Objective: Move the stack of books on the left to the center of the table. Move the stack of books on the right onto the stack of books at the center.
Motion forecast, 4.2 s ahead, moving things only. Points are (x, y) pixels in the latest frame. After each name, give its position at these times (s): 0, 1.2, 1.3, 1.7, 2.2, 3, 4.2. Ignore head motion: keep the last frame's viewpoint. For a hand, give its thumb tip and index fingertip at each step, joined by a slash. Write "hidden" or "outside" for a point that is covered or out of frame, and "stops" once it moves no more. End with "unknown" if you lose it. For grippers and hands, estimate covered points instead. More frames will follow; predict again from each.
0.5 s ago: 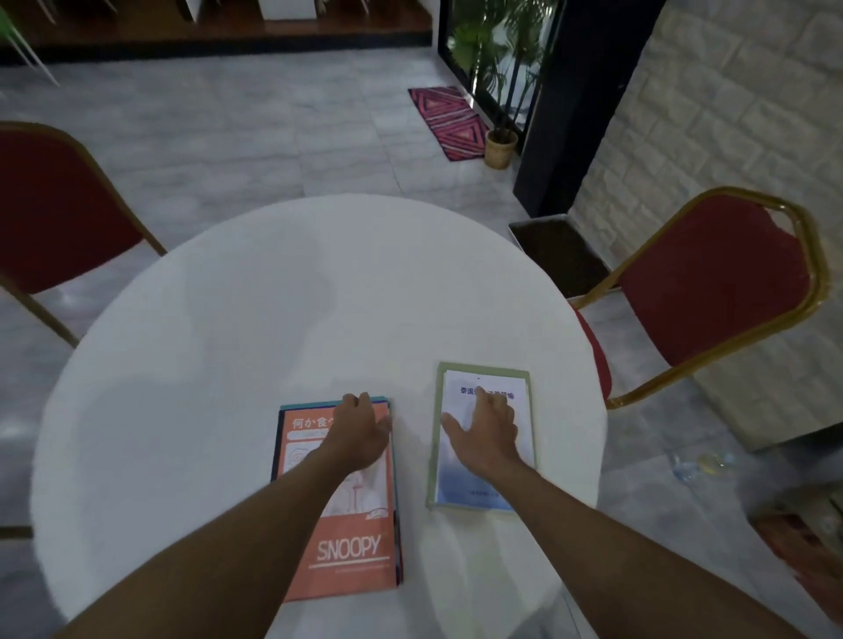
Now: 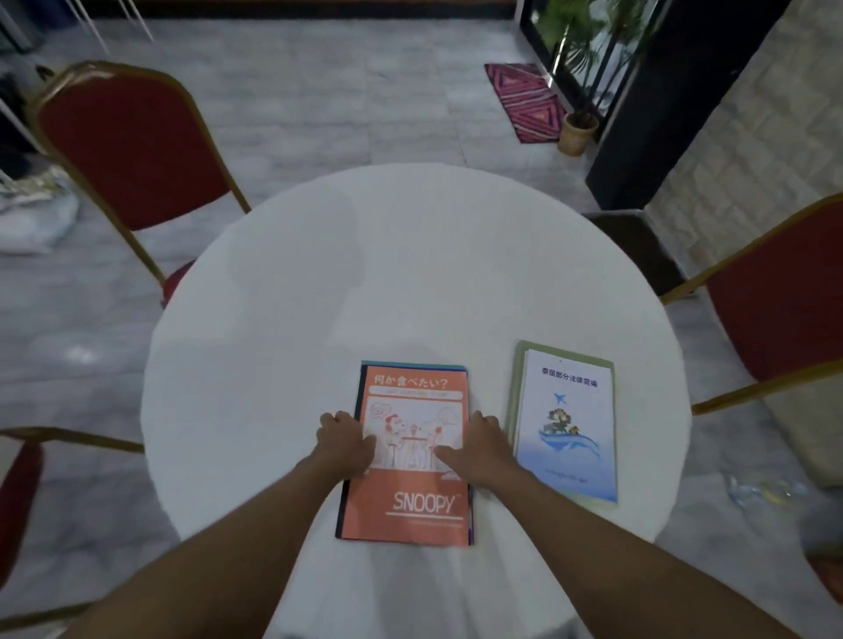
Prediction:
book stack with orange Snoopy cover: (410, 448) (423, 374) (425, 359) (423, 308) (422, 294) stops
left hand: (371, 428)/(343, 419) (385, 362)/(378, 351) (383, 353)/(376, 342) (389, 301)/(379, 293) (390, 286)/(377, 279) (432, 294)/(406, 258) (532, 403)/(510, 395)
right hand: (433, 446)/(471, 423) (447, 372)/(471, 345) (449, 358)/(467, 331) (454, 309)/(453, 294) (448, 291)/(462, 286) (468, 296)/(502, 281) (574, 415)/(600, 413)

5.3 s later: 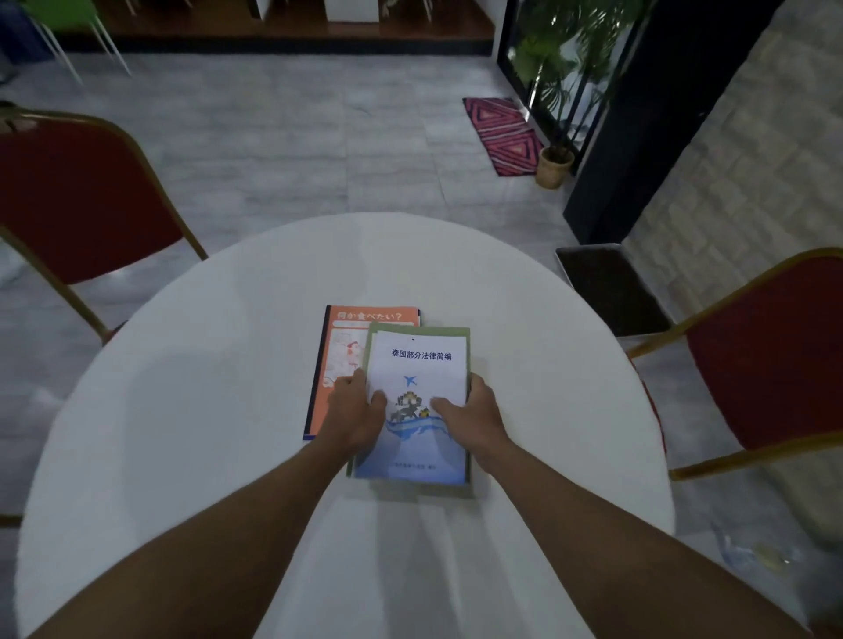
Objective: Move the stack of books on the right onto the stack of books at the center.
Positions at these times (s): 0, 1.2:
book stack with blue-white and green covers: (415, 403) (371, 373)
left hand: (378, 389)/(370, 388) (339, 360)/(343, 351)
right hand: (435, 402)/(451, 388) (396, 360)/(415, 352)

